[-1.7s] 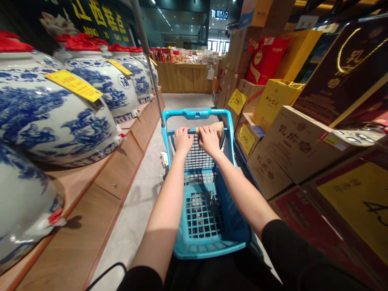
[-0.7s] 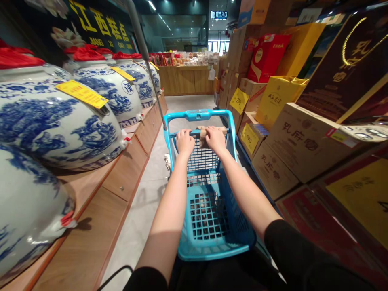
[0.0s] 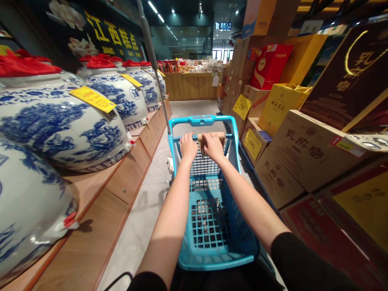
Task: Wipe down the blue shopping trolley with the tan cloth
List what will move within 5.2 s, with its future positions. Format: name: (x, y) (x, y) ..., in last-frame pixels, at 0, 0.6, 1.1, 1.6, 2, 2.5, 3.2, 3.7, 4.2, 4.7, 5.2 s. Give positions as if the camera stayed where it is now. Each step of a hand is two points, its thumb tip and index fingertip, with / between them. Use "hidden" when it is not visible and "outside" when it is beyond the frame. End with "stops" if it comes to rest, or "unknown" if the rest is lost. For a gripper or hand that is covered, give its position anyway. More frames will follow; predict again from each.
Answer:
tan cloth: (211, 139) (194, 143) (192, 141) (190, 141) (190, 142) (190, 142) (202, 138) (200, 139) (204, 140) (190, 139) (196, 134)
left hand: (191, 142)/(193, 133) (195, 138)/(190, 135) (193, 139)/(187, 135) (199, 141)/(194, 135) (192, 139)/(189, 135) (192, 139)/(188, 135) (209, 142)/(208, 137) (208, 143)/(207, 137) (211, 143)/(211, 137) (201, 141)/(201, 136) (204, 142)/(207, 136)
right hand: (208, 144)/(203, 134) (225, 138)/(227, 124) (225, 137)/(223, 127) (225, 137)/(220, 132) (225, 138)/(219, 134) (223, 138)/(217, 135) (223, 138)/(217, 136) (224, 138)/(217, 136) (221, 138)/(214, 136) (208, 145)/(200, 131) (209, 143)/(202, 133)

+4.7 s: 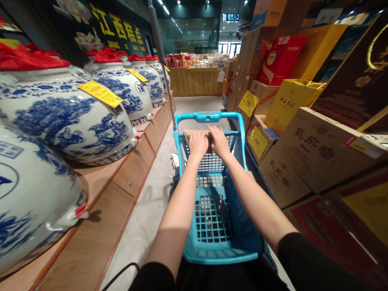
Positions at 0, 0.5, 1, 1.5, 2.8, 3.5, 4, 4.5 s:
tan cloth: (195, 136) (201, 130) (215, 138) (214, 137) (211, 136) (220, 136) (217, 135) (211, 135)
left hand: (205, 138)/(206, 132) (209, 139)/(212, 133) (192, 137)/(195, 130) (192, 138)/(195, 131) stops
right hand: (213, 142)/(205, 128) (214, 139)/(207, 130) (218, 135)/(218, 128) (211, 138)/(213, 130) (208, 138)/(208, 132) (215, 137)/(219, 130) (208, 140)/(210, 131) (207, 139)/(208, 132)

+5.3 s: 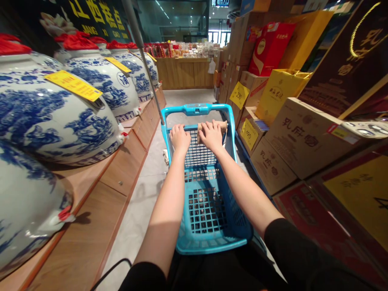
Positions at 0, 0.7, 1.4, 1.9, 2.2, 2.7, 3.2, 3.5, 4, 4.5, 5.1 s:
tan cloth: (210, 129) (211, 127) (200, 129) (193, 130) (191, 130) (192, 129) (186, 132) (187, 131) (187, 131) (196, 130) (186, 132)
left hand: (185, 133)/(186, 126) (185, 133)/(186, 126) (205, 134)/(203, 124) (198, 130)/(197, 125) (197, 131)/(193, 125) (196, 129)/(192, 126) (188, 127)/(186, 125) (188, 128)/(189, 125) (193, 131)/(187, 124) (199, 133)/(197, 125) (189, 129)/(186, 125)
right hand: (201, 131)/(202, 124) (195, 132)/(199, 124) (210, 121)/(208, 115) (207, 126)/(208, 119) (210, 125)/(211, 119) (213, 124)/(214, 119) (214, 124)/(214, 119) (212, 124)/(213, 119) stops

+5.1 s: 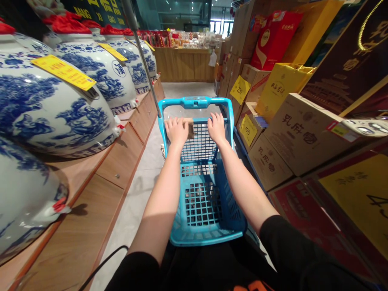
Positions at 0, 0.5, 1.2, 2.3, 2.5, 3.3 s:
tan cloth: (184, 126) (192, 123) (184, 125) (190, 126) (192, 127) (210, 124)
left hand: (186, 123)/(184, 118) (199, 127)/(195, 119) (190, 124)/(185, 119) (187, 129)/(190, 118) (182, 126)/(187, 117) (183, 127)/(186, 120)
right hand: (209, 120)/(210, 114) (209, 120)/(209, 115) (208, 121)/(209, 116) (206, 130)/(196, 116) (199, 130)/(192, 121) (206, 127)/(208, 118)

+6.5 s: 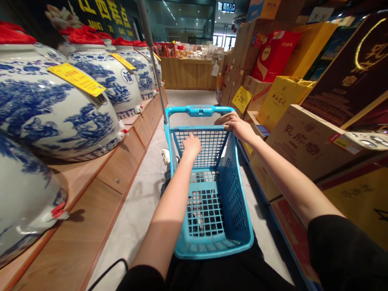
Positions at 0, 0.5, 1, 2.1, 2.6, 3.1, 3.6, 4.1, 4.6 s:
tan cloth: (225, 120) (231, 128) hidden (214, 133) (216, 132) (209, 132) (214, 126) (203, 131) (206, 129)
right hand: (230, 126)/(224, 129) (237, 136)/(229, 133) unknown

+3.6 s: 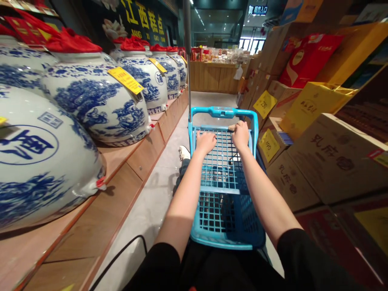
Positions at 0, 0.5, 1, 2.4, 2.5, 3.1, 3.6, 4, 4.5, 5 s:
tan cloth: (233, 128) (222, 131) (225, 130) (217, 129) (216, 129) (220, 132) (221, 130) (224, 131) stops
blue shopping trolley: (222, 180) (220, 183) (220, 181) (213, 183) stops
left hand: (213, 138)/(216, 139) (212, 139)/(215, 140) (212, 139)/(214, 140) (205, 140)/(205, 141) (204, 140)/(204, 141) (201, 149)/(208, 145) (193, 156)/(208, 148) (205, 149)/(208, 144) (208, 149)/(204, 145) (211, 147)/(206, 144)
right hand: (234, 134)/(228, 129) (229, 139)/(222, 132) (231, 138)/(223, 133) (220, 134)/(216, 129) (219, 134)/(215, 129) (225, 135)/(219, 132) (225, 135)/(220, 133) (229, 134)/(222, 133) (226, 139)/(220, 133) (226, 141)/(219, 134)

